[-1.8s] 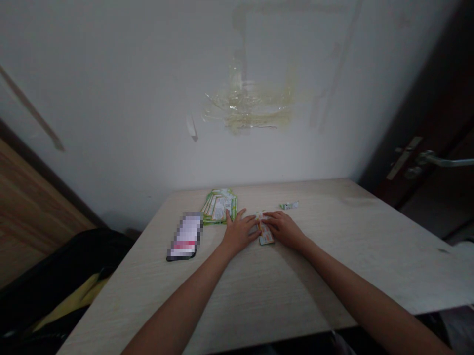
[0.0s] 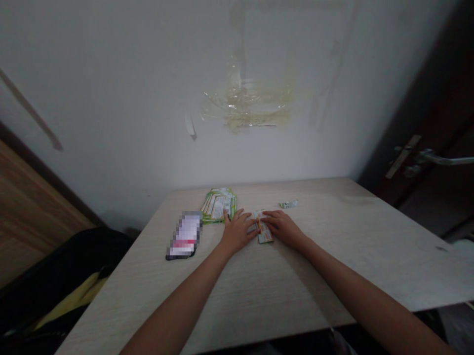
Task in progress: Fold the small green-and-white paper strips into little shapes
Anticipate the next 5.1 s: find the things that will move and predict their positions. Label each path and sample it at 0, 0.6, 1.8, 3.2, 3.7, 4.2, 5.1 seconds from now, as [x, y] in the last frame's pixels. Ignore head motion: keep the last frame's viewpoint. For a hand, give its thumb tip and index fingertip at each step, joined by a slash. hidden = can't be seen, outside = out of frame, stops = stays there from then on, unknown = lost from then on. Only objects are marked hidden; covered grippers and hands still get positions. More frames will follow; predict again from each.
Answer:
left hand: [259, 230]/[259, 223] [260, 231]/[260, 221] [259, 228]/[259, 221] [257, 227]/[254, 223] [255, 225]/[253, 224] stops
right hand: [267, 224]/[260, 220] [269, 221]/[265, 220] [272, 237]/[265, 220] [269, 227]/[266, 224] stops

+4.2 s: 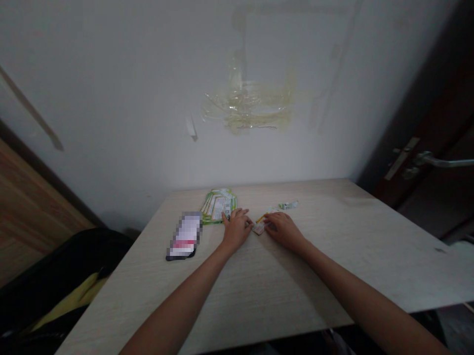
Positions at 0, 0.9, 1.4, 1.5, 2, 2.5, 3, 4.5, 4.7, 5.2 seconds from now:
left hand: [251, 224]/[252, 226] [251, 225]/[252, 225] [253, 225]/[256, 223] [253, 226]/[256, 223] [255, 227]/[256, 224] [260, 230]/[263, 225] [263, 236]/[262, 223] [265, 235]/[262, 221] [265, 236]/[261, 221] [260, 229]/[261, 223]
right hand: [266, 227]/[263, 221] [266, 229]/[265, 219] [262, 233]/[264, 220] [260, 235]/[264, 221] [266, 226]/[263, 223] [267, 226]/[263, 222] [267, 225]/[265, 223] [270, 214]/[266, 209] [270, 215]/[266, 209] [269, 219]/[264, 215]

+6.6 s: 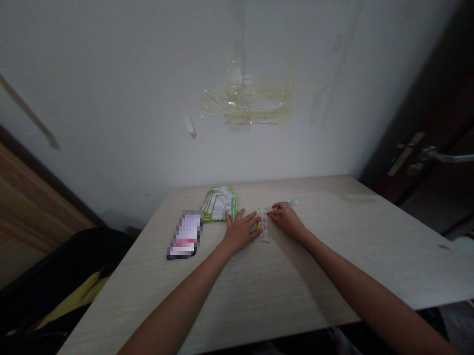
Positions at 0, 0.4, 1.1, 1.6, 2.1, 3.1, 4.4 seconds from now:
right hand: [270, 214]/[268, 214] [271, 213]/[266, 209] [269, 221]/[266, 214] [270, 231]/[266, 215] [271, 240]/[266, 214] [271, 224]/[269, 224] [270, 224]/[266, 220]

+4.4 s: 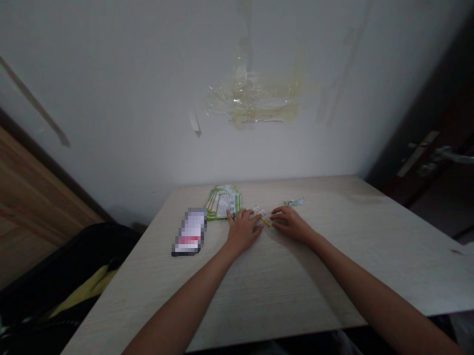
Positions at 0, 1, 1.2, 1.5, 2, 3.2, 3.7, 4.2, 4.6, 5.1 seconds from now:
green-and-white printed paper sheet: [261, 217] [264, 223] [265, 223] [264, 223] [265, 223] [274, 213] [269, 218] [266, 218] stops
left hand: [263, 226]/[262, 216] [263, 227]/[261, 221] [263, 227]/[261, 221] [265, 230]/[262, 222] [265, 227]/[262, 223] [257, 223]/[262, 210] [263, 226]/[258, 216] [259, 228]/[261, 221] [262, 234]/[260, 222] [262, 237]/[259, 220]
right hand: [273, 224]/[269, 220] [273, 229]/[268, 223] [273, 230]/[268, 223] [273, 229]/[268, 223] [271, 229]/[268, 224] [282, 213]/[276, 212] [276, 223]/[271, 217] [276, 223]/[272, 216] [284, 224]/[269, 219] [284, 224]/[271, 219]

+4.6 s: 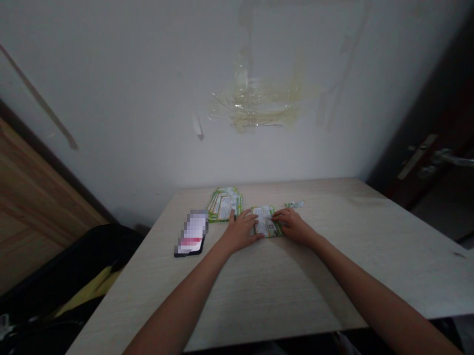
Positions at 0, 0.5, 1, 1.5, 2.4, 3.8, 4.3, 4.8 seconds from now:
left hand: [263, 236]/[261, 224] [262, 239]/[260, 222] [261, 230]/[260, 221] [260, 231]/[258, 225] [258, 223]/[263, 215] [263, 226]/[262, 220] stops
right hand: [284, 226]/[270, 221] [285, 226]/[271, 221] [282, 223]/[272, 218] [279, 221]/[273, 220] [276, 222]/[267, 217] [270, 227]/[267, 227] [274, 225]/[269, 225] [271, 222]/[269, 222]

